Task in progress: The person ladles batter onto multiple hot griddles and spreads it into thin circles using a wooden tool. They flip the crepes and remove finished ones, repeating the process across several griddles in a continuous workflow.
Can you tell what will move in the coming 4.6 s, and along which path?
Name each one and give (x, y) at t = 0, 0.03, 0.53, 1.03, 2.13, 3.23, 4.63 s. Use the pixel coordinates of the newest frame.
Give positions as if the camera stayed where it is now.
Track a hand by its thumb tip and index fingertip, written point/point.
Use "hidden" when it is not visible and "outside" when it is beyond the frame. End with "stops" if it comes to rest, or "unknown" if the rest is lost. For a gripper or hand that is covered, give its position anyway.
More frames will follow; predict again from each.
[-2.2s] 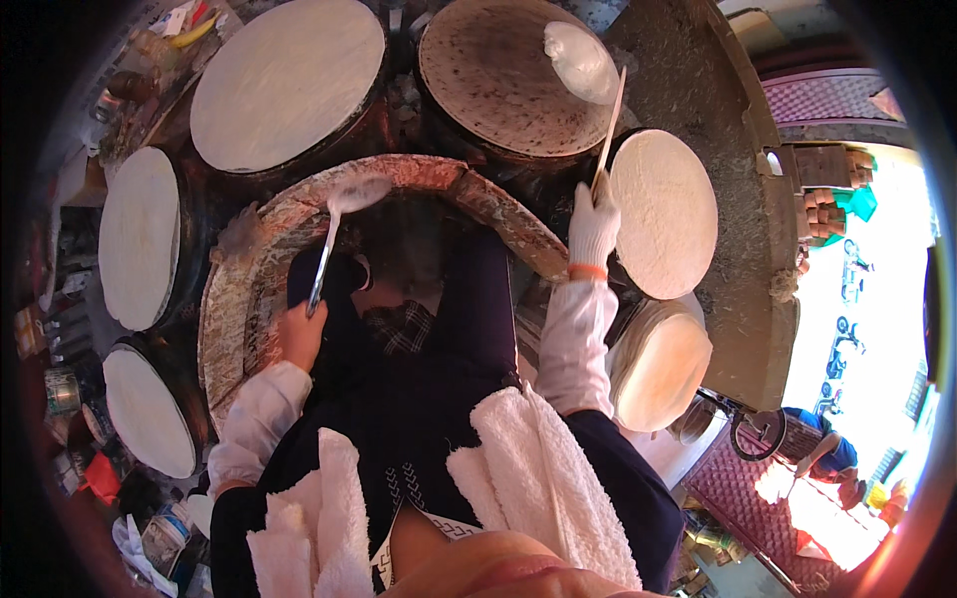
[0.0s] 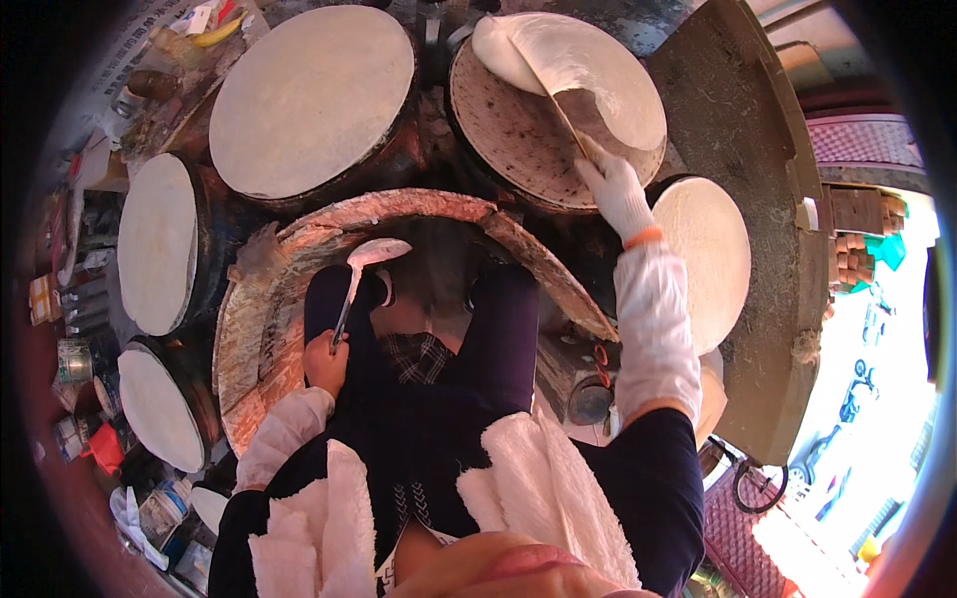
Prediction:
metal ladle: (354, 281) (354, 285) (351, 296) (344, 296) (348, 285) (364, 262) (363, 258)
long wooden spreader stick: (556, 105) (551, 96) (531, 72) (535, 136) (495, 120) (590, 190) (640, 164)
left hand: (341, 341)/(341, 338) (342, 342)/(341, 339) (341, 354)/(341, 351) (338, 354)/(339, 350) (342, 343)/(342, 338) (352, 321)/(354, 317) (346, 314)/(345, 310)
right hand: (583, 162)/(587, 137) (592, 160)/(597, 137) (578, 117)/(576, 98) (594, 201)/(593, 176) (477, 173)/(485, 156) (575, 253)/(574, 237) (613, 210)/(632, 195)

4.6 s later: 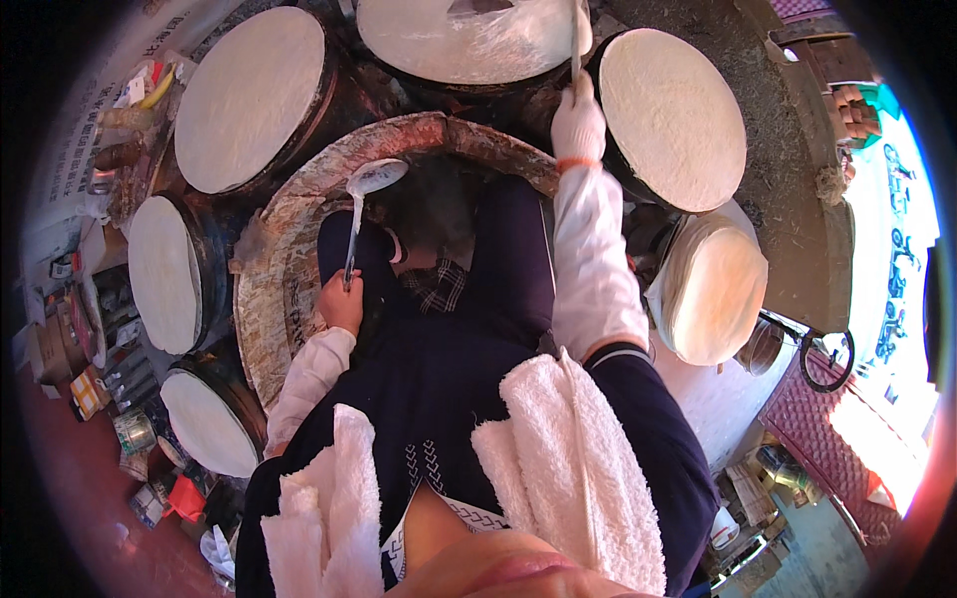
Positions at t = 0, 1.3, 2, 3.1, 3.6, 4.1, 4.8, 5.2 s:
metal ladle: (356, 220) (338, 177) (349, 41) (281, 182) (414, 188) (368, 201) (369, 181) (365, 186)
long wooden spreader stick: (576, 42) (491, 50) (492, 44) (466, 53) (600, 106) (622, 70) (582, 63) (590, 49)
left hand: (356, 275)/(355, 273) (329, 219)/(358, 219) (358, 43)/(373, 45) (267, 181)/(299, 170) (394, 192)/(427, 191) (353, 223)/(383, 214) (345, 206)/(381, 199) (339, 211)/(374, 202)
right hand: (568, 91)/(582, 74) (490, 122)/(505, 97) (524, 97)/(525, 75) (495, 113)/(507, 93) (573, 197)/(569, 185) (617, 129)/(621, 119) (595, 127)/(601, 112) (595, 98)/(605, 85)

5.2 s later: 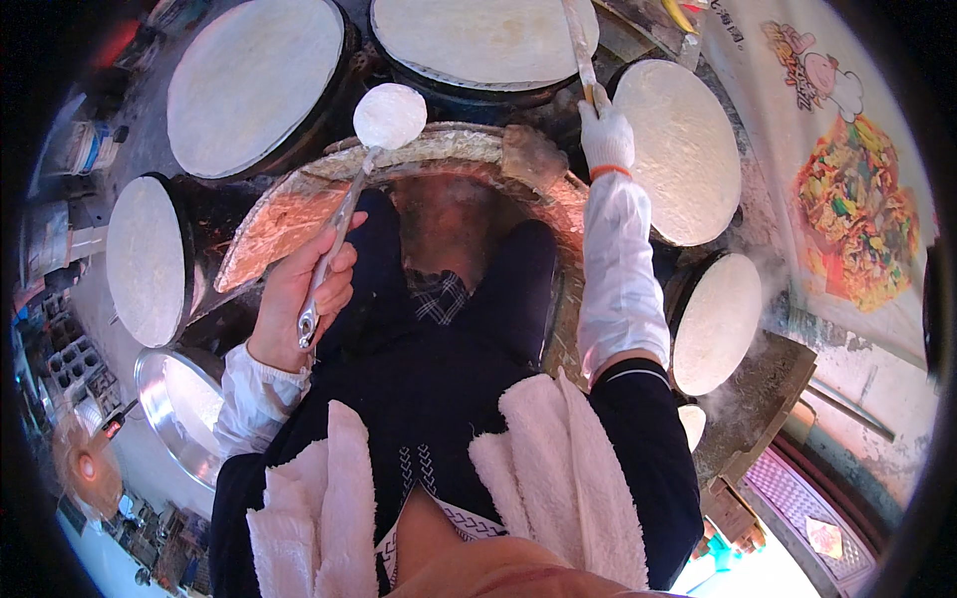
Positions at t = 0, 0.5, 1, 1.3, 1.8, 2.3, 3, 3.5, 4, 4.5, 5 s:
metal ladle: (351, 202) (335, 224) (287, 307) (264, 325) (249, 286) (289, 251) (318, 257) (266, 273) (278, 241) (260, 254) (423, 164)
long wooden spreader stick: (580, 52) (564, 98) (397, 91) (271, 111) (428, 21) (412, 41) (636, 176) (721, 269) (702, 253) (673, 229) (626, 196)
thin round crepe: (483, 34) (483, 34) (483, 34) (483, 34) (483, 34) (483, 34) (692, 44) (694, 167) (701, 271) (713, 269) hidden
left hand: (327, 228)/(362, 217) (320, 249)/(354, 236) (281, 330)/(307, 308) (265, 354)/(283, 331) (243, 329)/(266, 301) (272, 290)/(303, 266) (303, 280)/(336, 260) (256, 307)/(276, 277) (259, 276)/(285, 250) (244, 311)/(262, 279) (403, 171)/(441, 169)
right hand: (585, 103)/(596, 89) (581, 162)/(581, 144) (419, 174)/(421, 173) (332, 131)/(340, 90) (466, 78)/(492, 46) (457, 74)/(466, 56) (736, 105)/(730, 109) (751, 239)/(741, 241) (684, 316)/(679, 311) (692, 220)/(697, 215) (594, 281)/(616, 250)

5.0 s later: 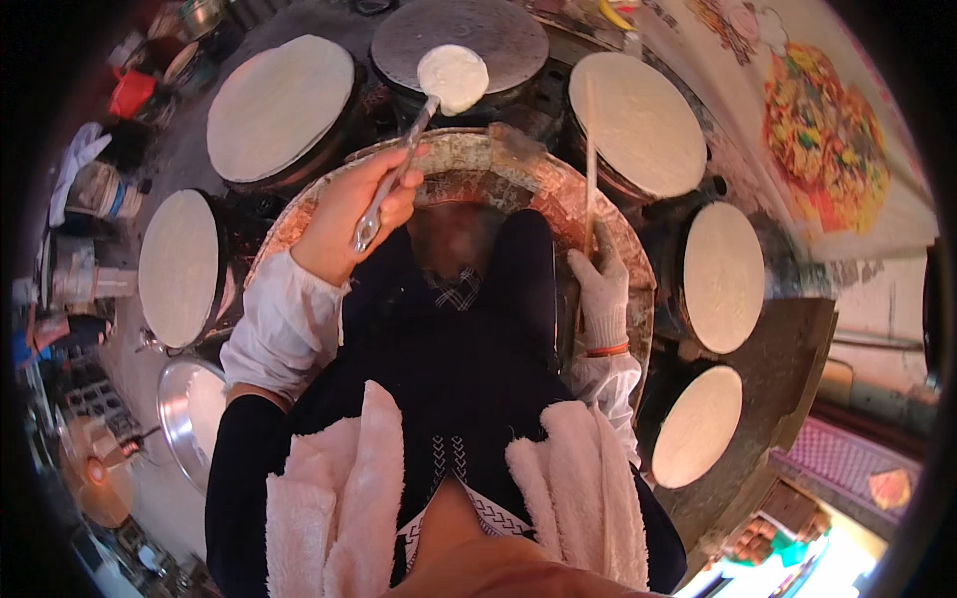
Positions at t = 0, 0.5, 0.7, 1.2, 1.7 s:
metal ladle: (411, 142) (491, 38) (469, 41) (361, 27) (352, 234)
long wooden spreader stick: (591, 164) (531, 75) (553, 76) (514, 65) (555, 89)
left hand: (396, 147)/(425, 147) (500, 54)/(494, 65) (455, 71)/(450, 50) (386, 22)/(377, 19) (357, 294)/(361, 290)
right hand: (580, 244)/(596, 215) (535, 120)/(534, 101) (534, 118)/(538, 103) (497, 100)/(502, 88) (547, 139)/(561, 126)

